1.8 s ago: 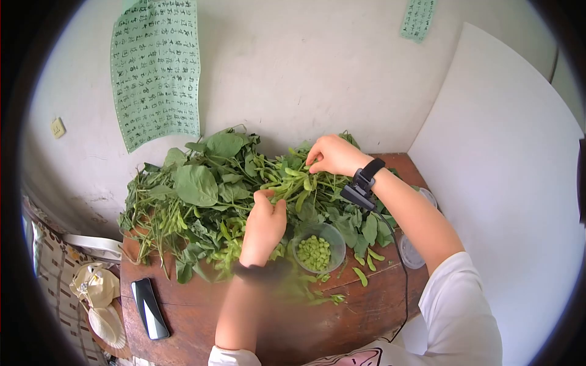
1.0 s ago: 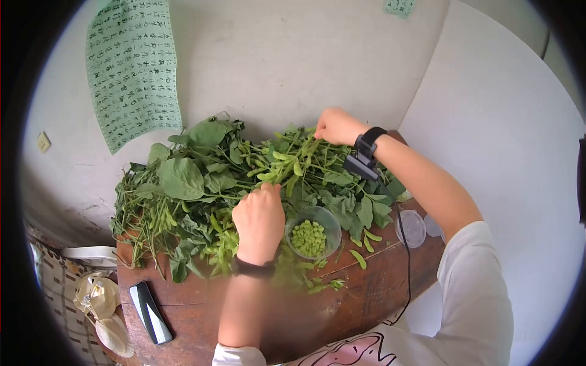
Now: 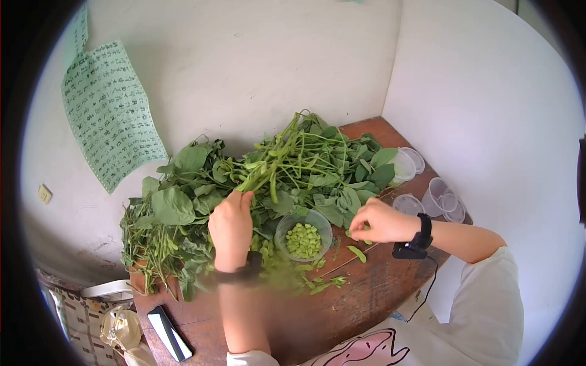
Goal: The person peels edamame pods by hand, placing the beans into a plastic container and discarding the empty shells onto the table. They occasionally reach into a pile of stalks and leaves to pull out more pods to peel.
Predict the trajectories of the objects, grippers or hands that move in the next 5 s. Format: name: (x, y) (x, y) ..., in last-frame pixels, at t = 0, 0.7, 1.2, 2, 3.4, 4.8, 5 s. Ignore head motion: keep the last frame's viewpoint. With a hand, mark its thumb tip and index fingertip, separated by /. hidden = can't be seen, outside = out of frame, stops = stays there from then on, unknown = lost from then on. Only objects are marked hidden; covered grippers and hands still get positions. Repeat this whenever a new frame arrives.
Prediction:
left hand: (247, 195)/(241, 207) (243, 190)/(245, 206) (248, 189)/(250, 207) (258, 191)/(252, 207) (235, 205)/(227, 222) (249, 188)/(246, 190) (258, 190)/(255, 192)
right hand: (355, 237)/(356, 231) (296, 116)/(302, 120) (299, 113)/(296, 118) (319, 106)/(326, 112) (371, 83)/(377, 86) (279, 168)/(290, 180) (289, 158)/(297, 173)

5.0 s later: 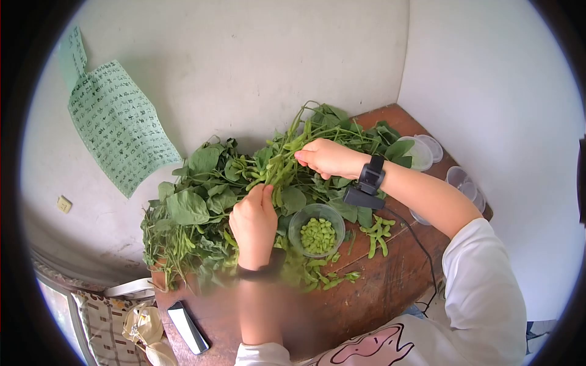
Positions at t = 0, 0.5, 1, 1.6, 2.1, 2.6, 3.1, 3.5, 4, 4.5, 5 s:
edamame stalk with pods: (286, 157) (293, 159) (273, 159) (283, 160) (281, 160) (284, 153) (277, 151) (269, 155) (260, 152) (264, 146) (256, 166)
small cluster of edamame pods: hidden hidden hidden hidden hidden hidden hidden hidden (276, 156) (327, 137) (335, 155)
left hand: (266, 188)/(264, 190) (280, 191)/(276, 198) (250, 187)/(249, 194) (258, 184)/(261, 200) (255, 183)/(268, 194) (272, 179)/(261, 191) (263, 165)/(254, 172) (258, 153)/(249, 159) (251, 136)/(249, 142) (226, 148)/(220, 154) (319, 164)/(321, 142)
right hand: (297, 155)/(306, 169) (309, 163)/(313, 173) (362, 121)/(360, 134) (380, 208)/(380, 199) (276, 201)/(288, 191) (281, 182)/(283, 178) (275, 166)/(285, 168) (273, 160)/(286, 159) (263, 136)/(268, 149) (317, 126)/(318, 142) (332, 149)/(332, 163)

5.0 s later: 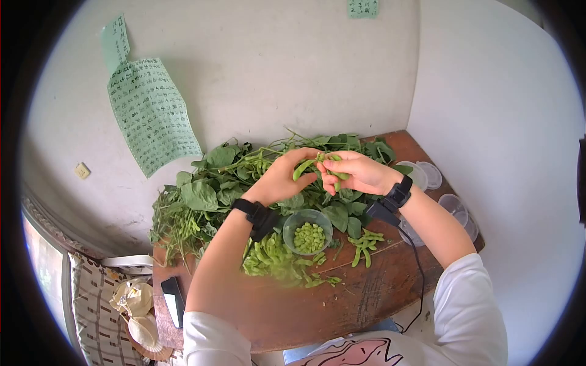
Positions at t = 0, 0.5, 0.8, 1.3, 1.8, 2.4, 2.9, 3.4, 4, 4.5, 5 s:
small cluster of edamame pods: (328, 167) (352, 149) (374, 159) (379, 208) (360, 243) (367, 235) hidden hidden (369, 237) stops
left hand: (314, 173)/(319, 155) (298, 151)/(288, 159) (285, 150)/(281, 144) (358, 233)/(365, 217) (348, 265)/(351, 256) (302, 250)/(308, 254) (372, 268)/(380, 258) (353, 278)/(363, 258) (324, 270)/(331, 281) (326, 272)/(329, 274) (306, 267)/(313, 275)
right hand: (325, 161)/(323, 172) (346, 132)/(345, 144) (368, 147)/(363, 155) (370, 221)/(360, 197) (362, 254)/(364, 239) (368, 242)/(374, 231) (344, 256)/(351, 252) (349, 248)/(351, 244) (337, 174)/(336, 169) (371, 210)/(363, 203) (383, 234)/(378, 220)

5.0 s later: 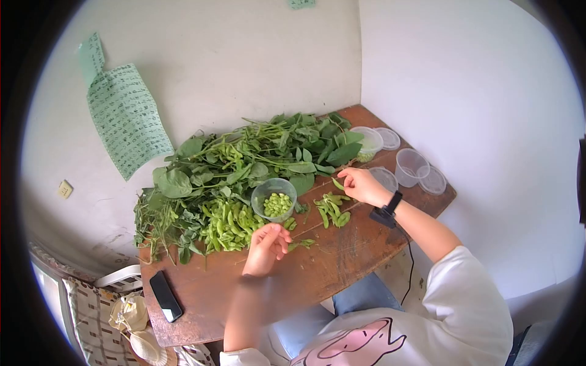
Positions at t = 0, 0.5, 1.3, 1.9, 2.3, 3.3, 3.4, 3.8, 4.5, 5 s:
single edamame pod: (338, 184) (285, 221) (290, 222) (292, 223) stops
left hand: (276, 226)/(284, 234) (275, 223)/(295, 232) (286, 230)/(290, 231) (288, 229)/(294, 230) (288, 231)/(295, 235) stops
right hand: (346, 190)/(340, 178) (292, 224)/(274, 210) (295, 226)/(289, 214) (293, 224)/(286, 216) (296, 232)/(289, 224) (295, 228)/(286, 224) (296, 228)/(286, 222) (295, 229)/(287, 222) (295, 231)/(282, 217) (296, 230)/(282, 205)

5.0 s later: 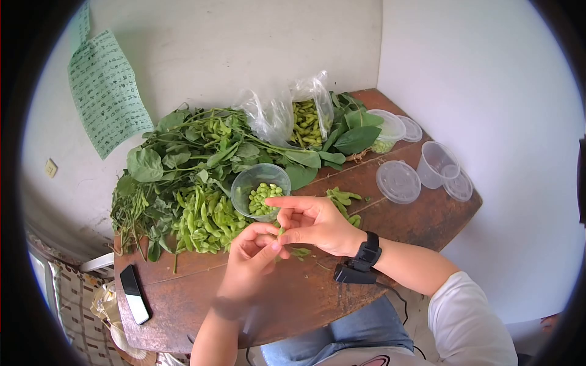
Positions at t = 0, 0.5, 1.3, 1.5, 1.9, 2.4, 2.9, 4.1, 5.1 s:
left hand: (277, 242)/(276, 232) (281, 246)/(281, 236) (285, 247)/(280, 230) (285, 249)/(281, 235) (277, 240)/(275, 236) (273, 238)/(271, 233) (276, 239)/(269, 236) (270, 236)/(258, 234) (269, 235)/(259, 237)
right hand: (283, 240)/(267, 202) (283, 244)/(265, 205) (282, 241)/(302, 211) (282, 243)/(301, 214) (284, 242)/(293, 213) (282, 240)/(277, 211) (283, 235)/(274, 206) (278, 239)/(272, 233) (275, 240)/(286, 237)

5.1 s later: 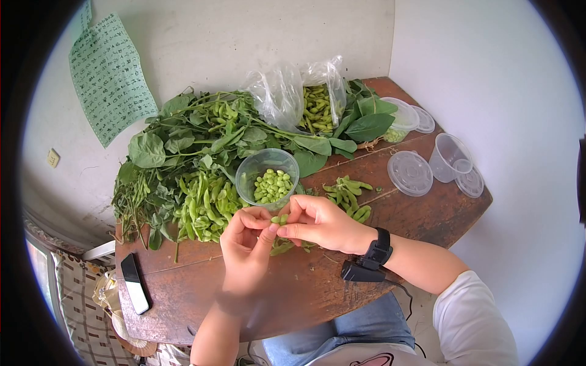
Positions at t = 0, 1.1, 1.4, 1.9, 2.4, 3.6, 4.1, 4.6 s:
single edamame pod: (279, 221) (277, 219) (281, 222) (281, 213) (284, 216) (289, 202) (283, 218) (273, 229)
left hand: (275, 226)/(265, 227) (272, 223)/(270, 213) (274, 232)/(271, 224) (279, 229)/(268, 211) (277, 226)/(267, 210) (296, 218)/(285, 200) (275, 229)/(271, 224) (265, 222)/(279, 226)
right hand: (281, 231)/(293, 227) (284, 229)/(283, 215) (290, 227)/(292, 223) (291, 217)/(286, 193) (292, 210)/(277, 191) (299, 203)/(291, 194) (287, 227)/(287, 222) (288, 228)/(279, 228)

